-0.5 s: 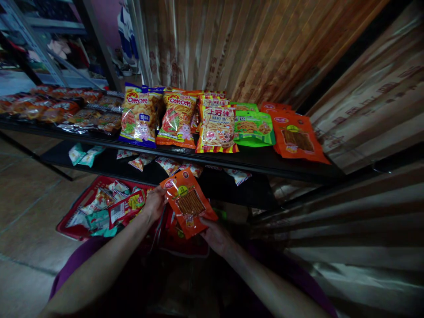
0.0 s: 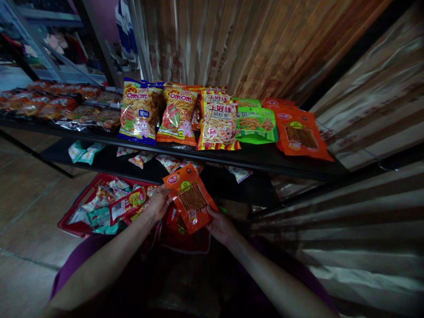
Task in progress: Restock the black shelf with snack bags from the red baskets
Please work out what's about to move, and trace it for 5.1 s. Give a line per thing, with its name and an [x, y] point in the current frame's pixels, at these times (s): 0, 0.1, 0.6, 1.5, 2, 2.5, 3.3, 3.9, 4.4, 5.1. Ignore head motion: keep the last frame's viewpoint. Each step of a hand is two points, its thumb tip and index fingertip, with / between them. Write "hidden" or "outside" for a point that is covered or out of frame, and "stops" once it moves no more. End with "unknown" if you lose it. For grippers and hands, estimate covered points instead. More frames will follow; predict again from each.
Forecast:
orange spicy-strip snack bag: [191, 199] [190, 198] [186, 199] [193, 203] [185, 193] [183, 190] [186, 188] [189, 190] [193, 198] [191, 191]
left hand: [175, 189]/[176, 182] [177, 192]/[179, 182] [176, 194]/[176, 186] [180, 206]/[179, 200] [178, 203]/[177, 197] [175, 199]/[176, 190] [179, 208]/[178, 191] [183, 211]/[183, 198] [186, 217]/[186, 206] [188, 205]/[190, 196]
right hand: [205, 207]/[204, 205] [205, 206]/[203, 204] [205, 204]/[202, 202] [204, 196]/[206, 194] [199, 204]/[196, 195] [197, 210]/[195, 202] [198, 209]/[197, 201] [202, 204]/[202, 203] [204, 198]/[201, 197] [191, 209]/[186, 205]

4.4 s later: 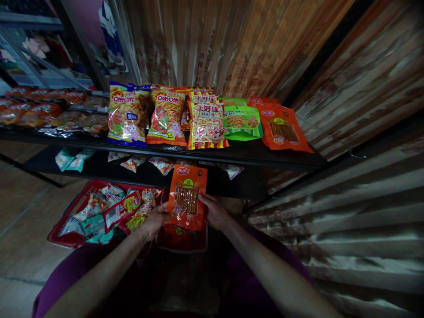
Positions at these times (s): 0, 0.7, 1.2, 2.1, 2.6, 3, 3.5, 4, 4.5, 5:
orange spicy-strip snack bag: [186, 198] [184, 191] [181, 208] [186, 216] [185, 216] [180, 210] [181, 205] stops
left hand: [180, 217]/[180, 206] [181, 204]/[183, 196] [170, 201]/[171, 198] [171, 197]/[174, 197] [172, 195]/[172, 193] [166, 190]/[165, 190] [165, 189]/[165, 193] [167, 197]/[166, 194] stops
right hand: [197, 197]/[194, 196] [184, 209]/[179, 205] [193, 198]/[191, 190] [196, 191]/[196, 191] [197, 193]/[196, 192] [194, 201]/[193, 199] stops

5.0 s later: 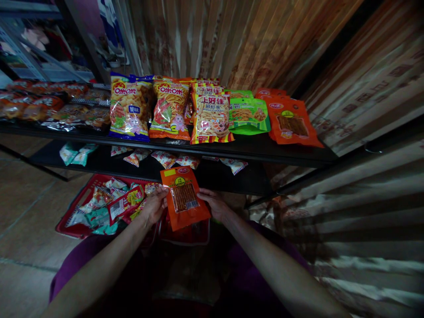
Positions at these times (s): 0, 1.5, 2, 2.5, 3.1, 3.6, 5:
orange spicy-strip snack bag: [184, 197] [185, 186] [184, 197] [201, 221] [340, 115] [316, 117] [314, 117]
left hand: [170, 191]/[168, 190] [183, 198]/[188, 199] [179, 206]/[178, 203] [195, 230]/[195, 225] [297, 128]/[291, 109] [292, 121]/[295, 119] [297, 139]/[295, 129]
right hand: [196, 195]/[195, 191] [186, 213]/[183, 200] [194, 208]/[190, 204] [211, 231]/[205, 231] [340, 131]/[331, 127] [325, 126]/[320, 118] [319, 133]/[309, 129]

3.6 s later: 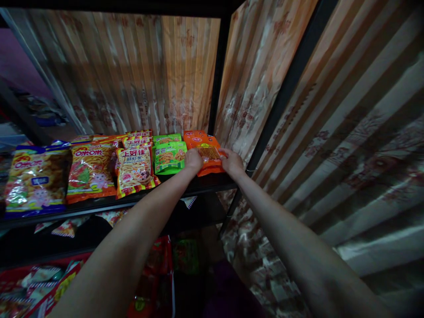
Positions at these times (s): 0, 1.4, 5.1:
orange spicy-strip snack bag: [207, 154] [205, 154] [196, 160]
left hand: [200, 157]/[203, 154] [206, 170]/[206, 161] [92, 300]/[95, 295]
right hand: [222, 156]/[218, 150] [220, 161]/[216, 159] [131, 267]/[142, 243]

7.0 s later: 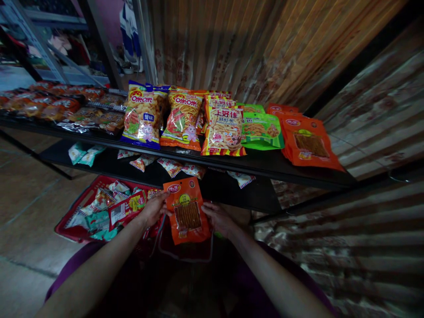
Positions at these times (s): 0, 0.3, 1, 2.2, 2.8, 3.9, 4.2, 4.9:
orange spicy-strip snack bag: [186, 212] [187, 213] [190, 211] [193, 209] [190, 204] [185, 195] stops
left hand: [172, 193]/[171, 194] [173, 194]/[173, 194] [178, 207]/[175, 202] [179, 210]/[179, 206] [181, 215]/[181, 209] [176, 207]/[173, 200] [176, 211]/[173, 200] [179, 215]/[178, 199]
right hand: [201, 207]/[197, 207] [201, 208]/[198, 208] [203, 205]/[200, 203] [207, 201]/[205, 200] [203, 199]/[203, 196] [199, 215]/[197, 206] [196, 214]/[196, 206] [199, 208]/[196, 202]

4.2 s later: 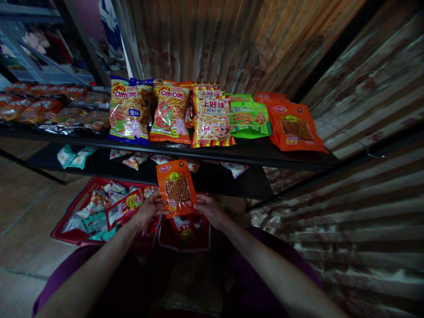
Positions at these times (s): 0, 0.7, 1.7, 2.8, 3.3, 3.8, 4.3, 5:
orange spicy-strip snack bag: [177, 188] [179, 188] [177, 200] [184, 209] [188, 203] [183, 197] [179, 194] [181, 190]
left hand: [170, 205]/[167, 194] [173, 208]/[173, 193] [176, 197]/[178, 192] [167, 191]/[167, 188] [175, 200]/[174, 196] [172, 196]/[171, 192] [169, 193]/[167, 190] [173, 204]/[174, 194]
right hand: [191, 205]/[190, 198] [193, 200]/[191, 194] [186, 207]/[182, 197] [195, 194]/[193, 191] [200, 189]/[200, 187] [197, 194]/[194, 187] [196, 202]/[192, 189] [197, 200]/[194, 187]

